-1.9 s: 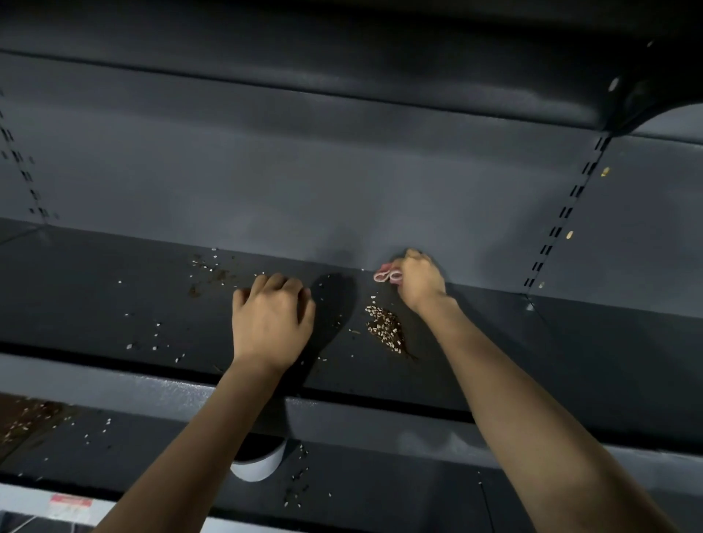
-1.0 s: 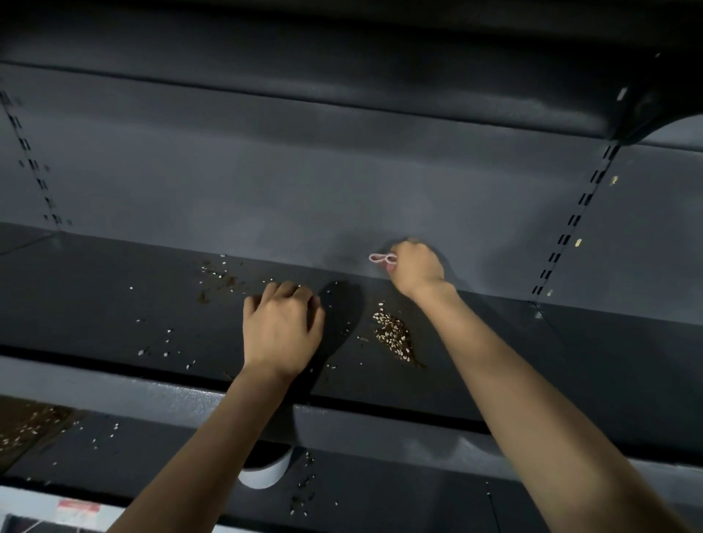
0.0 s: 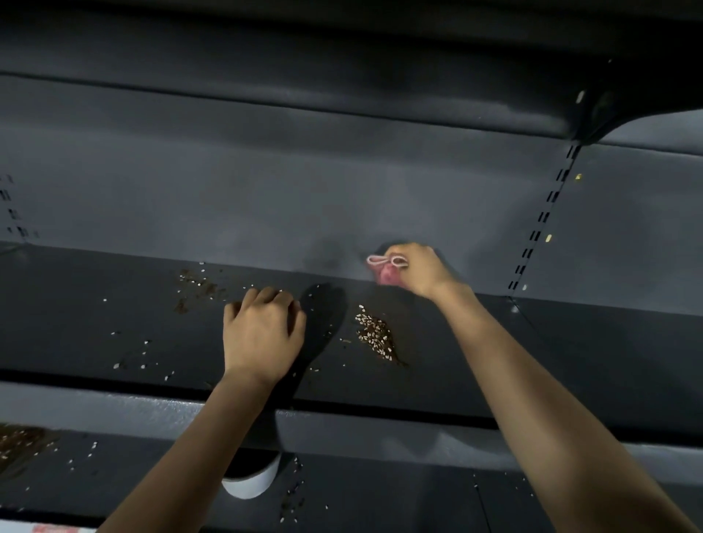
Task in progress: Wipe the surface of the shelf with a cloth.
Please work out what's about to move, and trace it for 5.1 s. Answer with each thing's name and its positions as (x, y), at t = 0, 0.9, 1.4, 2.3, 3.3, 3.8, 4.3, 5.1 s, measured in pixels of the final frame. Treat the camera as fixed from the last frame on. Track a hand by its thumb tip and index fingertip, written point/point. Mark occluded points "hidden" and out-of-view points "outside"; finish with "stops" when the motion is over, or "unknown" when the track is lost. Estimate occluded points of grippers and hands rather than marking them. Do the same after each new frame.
pink cloth with white trim: (388, 268) (395, 299) (424, 304) (373, 312) (380, 330) (351, 359) (316, 347) (279, 365)
pile of seeds and brown crumbs: (376, 334) (376, 334) (376, 334) (359, 335) (354, 336) (313, 344) (311, 343) (306, 341)
left hand: (292, 308)/(287, 315) (294, 311)/(287, 316) (296, 321)/(288, 323) (287, 347)/(273, 346) (290, 348)/(274, 352) (264, 350)/(268, 344) (225, 354)/(240, 337) (212, 341)/(235, 329)
right hand: (389, 269)/(384, 267) (392, 303)/(389, 292) (428, 309)/(431, 307) (390, 326)/(391, 321) (386, 329)/(401, 333) (336, 354)/(342, 341) (307, 353)/(307, 334) (274, 375)/(268, 351)

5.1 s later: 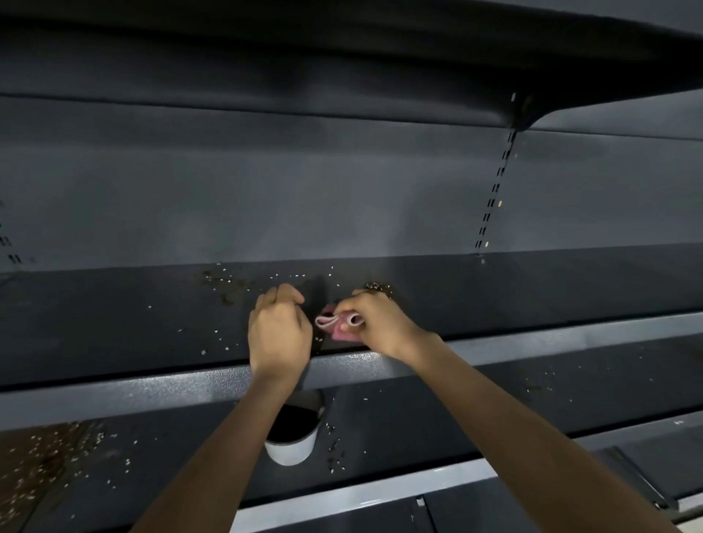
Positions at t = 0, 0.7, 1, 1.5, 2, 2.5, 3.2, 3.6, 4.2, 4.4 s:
pink cloth with white trim: (339, 325) (333, 340) (328, 308) (335, 342) (344, 314) (372, 309) (387, 310) (452, 275) (357, 274) (333, 271)
pile of seeds and brown crumbs: (378, 290) (378, 290) (378, 290) (378, 290) hidden hidden (368, 297) (379, 291) (355, 297) (328, 301)
left hand: (286, 314)/(299, 304) (296, 299)/(302, 301) (295, 295)/(300, 303) (291, 290)/(295, 301) (291, 293)/(296, 302) (291, 293)/(295, 303) (311, 307)/(300, 321) (309, 302)/(300, 309) (309, 305)/(300, 309) (302, 304)/(294, 310)
right hand: (337, 333)/(327, 317) (345, 339)/(322, 338) (325, 317)/(322, 306) (331, 341)/(325, 339) (340, 324)/(332, 309) (369, 316)/(360, 303) (379, 314)/(375, 303) (453, 269)/(459, 289) (362, 274)/(365, 276) (334, 269)/(337, 275)

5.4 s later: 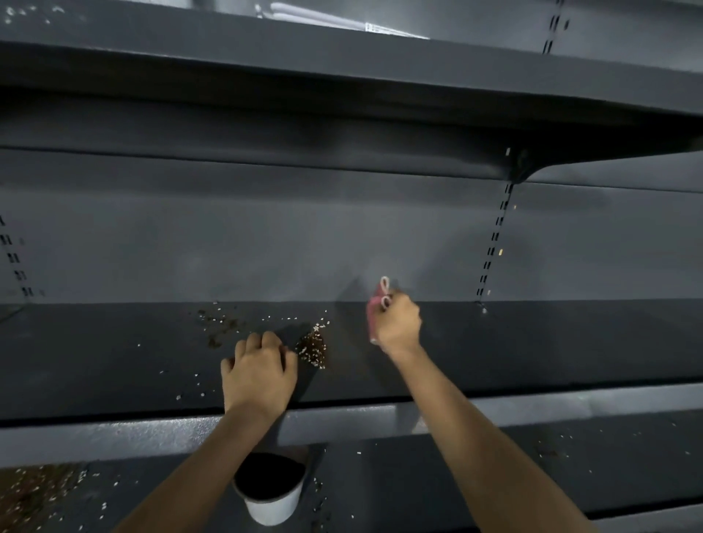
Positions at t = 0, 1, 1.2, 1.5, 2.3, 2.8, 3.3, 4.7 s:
pink cloth with white trim: (378, 309) (411, 306) (372, 301) (303, 316) (286, 319) (358, 314) (300, 329) (262, 343)
pile of seeds and brown crumbs: (313, 347) (313, 347) (313, 347) (313, 347) (313, 347) (313, 347) (280, 350) (136, 359)
left hand: (284, 347)/(278, 345) (293, 331)/(287, 327) (292, 329)/(286, 327) (289, 330)/(282, 327) (236, 331)/(233, 329) (232, 361)/(230, 358) (207, 351)/(208, 347) (195, 350)/(191, 346)
right hand: (382, 293)/(383, 304) (412, 300)/(420, 300) (374, 302)/(381, 299) (311, 313)/(307, 317) (289, 326)/(275, 324) (355, 312)/(359, 316) (302, 329)/(308, 327) (263, 335)/(270, 337)

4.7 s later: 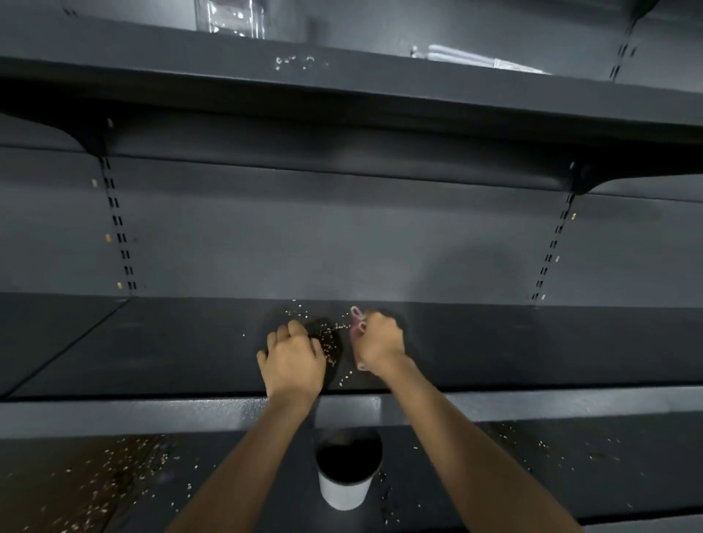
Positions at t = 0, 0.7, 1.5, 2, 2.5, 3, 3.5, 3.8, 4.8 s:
pink cloth with white trim: (358, 335) (339, 357) (316, 357) (329, 362) (363, 358) (384, 367) (378, 350) (421, 319) (337, 317)
left hand: (308, 338)/(300, 335) (276, 340)/(280, 335) (266, 336)/(272, 330) (266, 337)/(273, 331) (269, 336)/(276, 330) (269, 334)/(276, 330) (279, 337)/(279, 338) (283, 339)/(282, 337) (271, 326)/(273, 320)
right hand: (361, 327)/(363, 330) (340, 355)/(332, 349) (310, 361)/(308, 348) (321, 373)/(321, 359) (356, 375)/(352, 360) (380, 376)/(369, 362) (373, 358)/(370, 352) (418, 303)/(421, 328) (333, 307)/(329, 311)

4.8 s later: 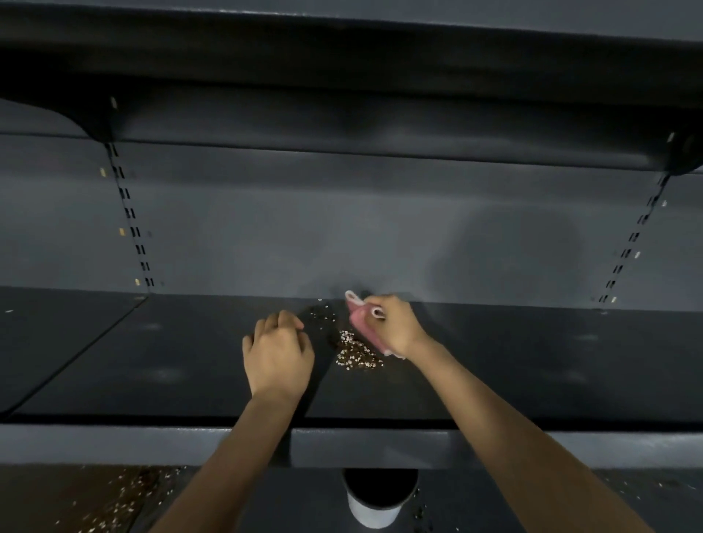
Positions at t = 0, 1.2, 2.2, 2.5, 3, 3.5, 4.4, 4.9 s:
pink cloth with white trim: (368, 323) (346, 295) (336, 308) (312, 285) (331, 282) (336, 314) (349, 321) (356, 329)
right hand: (364, 312)/(359, 316) (344, 302)/(339, 294) (326, 297)/(315, 307) (318, 295)/(300, 288) (346, 286)/(323, 288) (353, 303)/(316, 312) (368, 319)/(338, 321) (375, 336)/(352, 331)

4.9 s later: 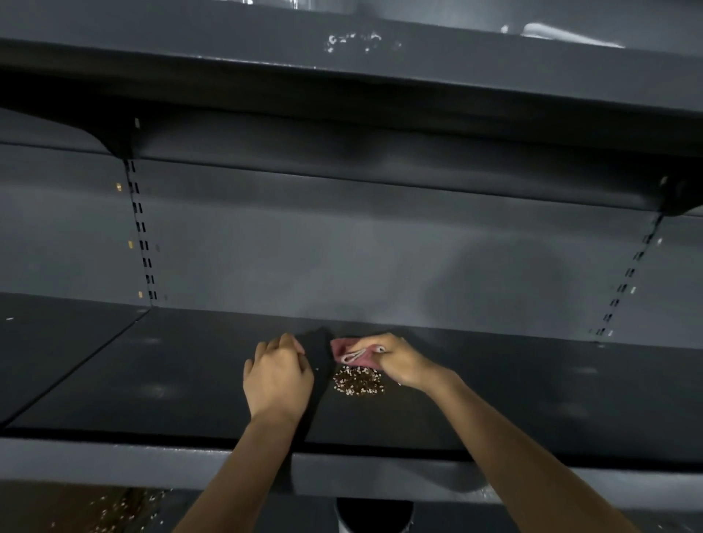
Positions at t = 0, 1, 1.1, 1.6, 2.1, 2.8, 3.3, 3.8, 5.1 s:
pink cloth with white trim: (357, 353) (389, 360) (381, 359) (286, 350) (291, 322) (276, 389) (298, 390) (280, 373) (325, 359)
pile of seeds and brown crumbs: (358, 380) (346, 378) (340, 376) (254, 366) (229, 378) stops
left hand: (293, 356)/(298, 350) (278, 353)/(284, 346) (260, 355)/(267, 347) (194, 364)/(205, 358) (183, 362)/(194, 353) (187, 359)/(198, 352) stops
right hand: (375, 361)/(352, 355) (365, 368)/(369, 346) (356, 367)/(357, 344) (271, 356)/(267, 336) (297, 346)/(292, 332) (282, 374)/(288, 375) (295, 369)/(321, 371) (285, 355)/(289, 370) (321, 348)/(330, 340)

